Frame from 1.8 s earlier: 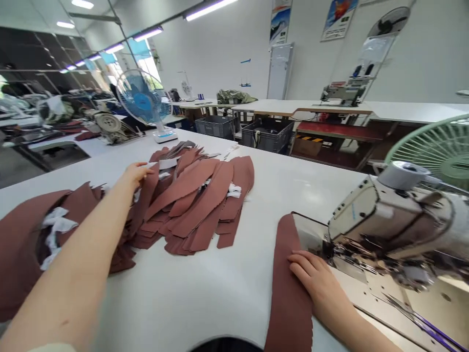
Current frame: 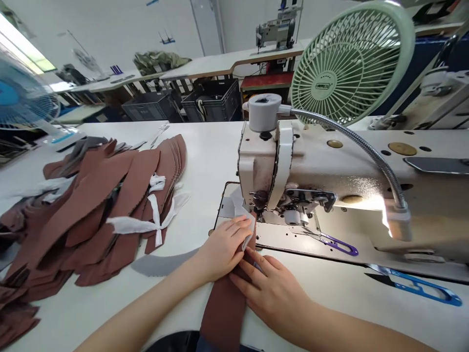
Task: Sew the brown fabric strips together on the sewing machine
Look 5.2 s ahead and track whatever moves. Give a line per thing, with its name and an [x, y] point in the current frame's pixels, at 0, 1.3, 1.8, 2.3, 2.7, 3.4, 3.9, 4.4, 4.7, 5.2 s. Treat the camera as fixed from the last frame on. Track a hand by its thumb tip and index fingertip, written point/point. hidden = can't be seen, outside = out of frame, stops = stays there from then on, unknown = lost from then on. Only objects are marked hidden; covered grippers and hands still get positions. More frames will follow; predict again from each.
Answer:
brown fabric strip: [226, 298] [228, 295] [224, 299] [221, 302] [221, 302] [221, 302] [218, 305] [214, 300] [211, 300] [218, 285]
narrow grey-backed brown strip: [183, 260] [190, 254] [175, 258] [189, 251] [185, 262] [254, 216] stops
left hand: [235, 247]/[253, 238] [245, 240]/[260, 232] [249, 246]/[252, 246] [248, 227]/[249, 235] [248, 241]/[255, 232] [250, 245]/[256, 238] [251, 247]/[256, 243] [247, 249]/[257, 238] [247, 248]/[260, 237] [246, 243]/[254, 241]
right hand: [242, 288]/[231, 274] [244, 283]/[235, 267] [241, 294]/[233, 269] [245, 289]/[234, 267] [245, 284]/[237, 264] [242, 282]/[239, 263] [239, 290]/[235, 274] [242, 282]/[239, 265] [239, 280]/[236, 268] [238, 270]/[236, 259]

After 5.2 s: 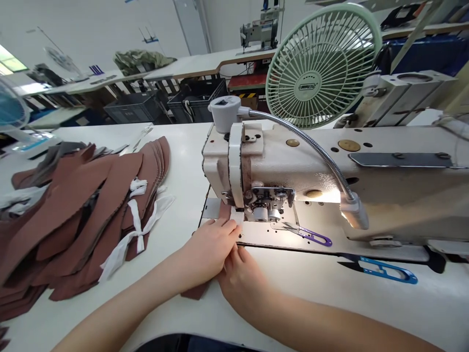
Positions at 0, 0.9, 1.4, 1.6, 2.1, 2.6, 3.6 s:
brown fabric strip: [199, 286] [225, 209] [231, 236] [238, 233] [211, 157] [215, 166] [216, 160]
narrow grey-backed brown strip: [237, 217] [236, 214] [237, 215] [237, 222] [210, 144] [217, 154] [218, 149]
left hand: [227, 242]/[236, 240] [229, 231]/[233, 233] [230, 227]/[230, 233] [230, 226]/[233, 231] [229, 217]/[235, 223] [232, 207]/[234, 216] [238, 172]/[235, 162]
right hand: [221, 270]/[220, 259] [231, 268]/[224, 248] [232, 265]/[222, 249] [229, 267]/[221, 250] [226, 253]/[224, 232] [225, 248]/[226, 224] [226, 254]/[213, 242]

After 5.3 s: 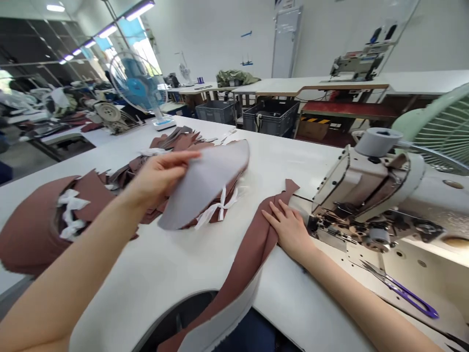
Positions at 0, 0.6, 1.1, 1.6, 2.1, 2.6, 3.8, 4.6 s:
brown fabric strip: [242, 262] [257, 270] [266, 285] [272, 294] [273, 295] [280, 295] [285, 291] [280, 284]
narrow grey-backed brown strip: [258, 260] [279, 268] [289, 299] [297, 314] [299, 315] [307, 313] [310, 309] [298, 295]
wide curved brown fabric piece: [205, 184] [270, 203] [261, 199] [269, 206] [272, 200] [274, 198] [273, 198] [267, 207]
left hand: [188, 171]/[196, 159] [268, 213]/[278, 210] [289, 234]/[286, 238] [286, 252]/[314, 242] [281, 239]/[311, 243] [287, 237]/[312, 241] [296, 235]/[316, 239] [307, 230]/[302, 236]
right hand: [280, 225]/[264, 212] [289, 247]/[276, 225] [292, 279]/[274, 253] [300, 300]/[278, 272] [298, 299]/[279, 272] [306, 291]/[287, 269] [303, 288]/[289, 263] [303, 267]/[294, 247]

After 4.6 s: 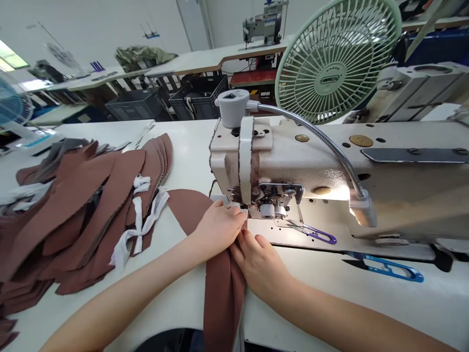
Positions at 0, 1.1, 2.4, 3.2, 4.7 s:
brown fabric strip: [218, 293] [216, 292] [212, 298] [225, 275] [226, 248]
narrow grey-backed brown strip: [237, 293] [231, 298] [225, 303] [237, 278] [232, 248]
wide curved brown fabric piece: [193, 212] [195, 225] [206, 232] [229, 212] [224, 199]
left hand: [236, 220]/[235, 227] [234, 231]/[238, 232] [233, 238]/[235, 242] [230, 232]/[237, 230] [231, 225]/[233, 230]
right hand: [241, 258]/[231, 242] [240, 267]/[232, 253] [239, 275]/[230, 262] [245, 264]/[239, 259] [241, 250]/[231, 234]

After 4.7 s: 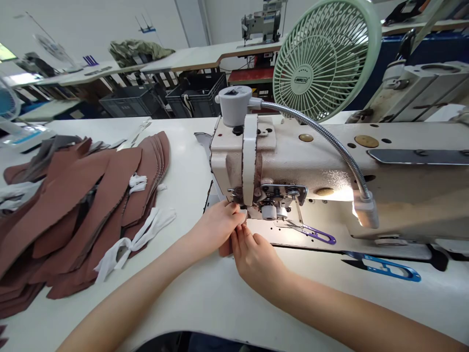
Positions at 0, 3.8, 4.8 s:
brown fabric strip: hidden [117, 193] [179, 229]
left hand: [231, 225]/[233, 231] outside [32, 192]/[20, 199]
right hand: [240, 250]/[231, 234] [145, 212]/[129, 210] unknown

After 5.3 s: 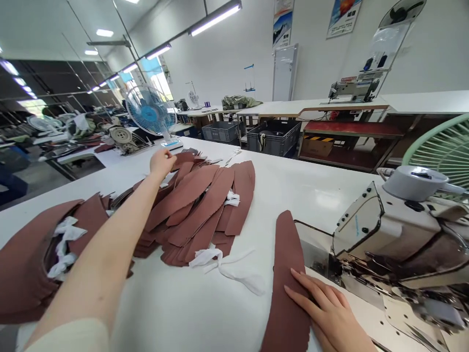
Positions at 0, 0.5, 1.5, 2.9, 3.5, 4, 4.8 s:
white cloth tie: [220, 262] [220, 262] [261, 295] hidden hidden hidden hidden
brown fabric strip: [288, 288] [284, 324] [298, 349] [298, 349] [290, 351] [295, 350] outside
narrow grey-backed brown strip: [178, 160] [270, 244] [268, 250] [258, 268] [258, 273] [263, 270] [267, 266]
left hand: [182, 155]/[177, 159] [239, 276]/[256, 282] [272, 246]/[275, 234] [295, 278]/[287, 278] [314, 279]/[315, 286] [315, 279]/[331, 284] [324, 276]/[339, 280]
right hand: [314, 312]/[284, 289] [315, 332]/[291, 305] [273, 300]/[264, 285] unknown

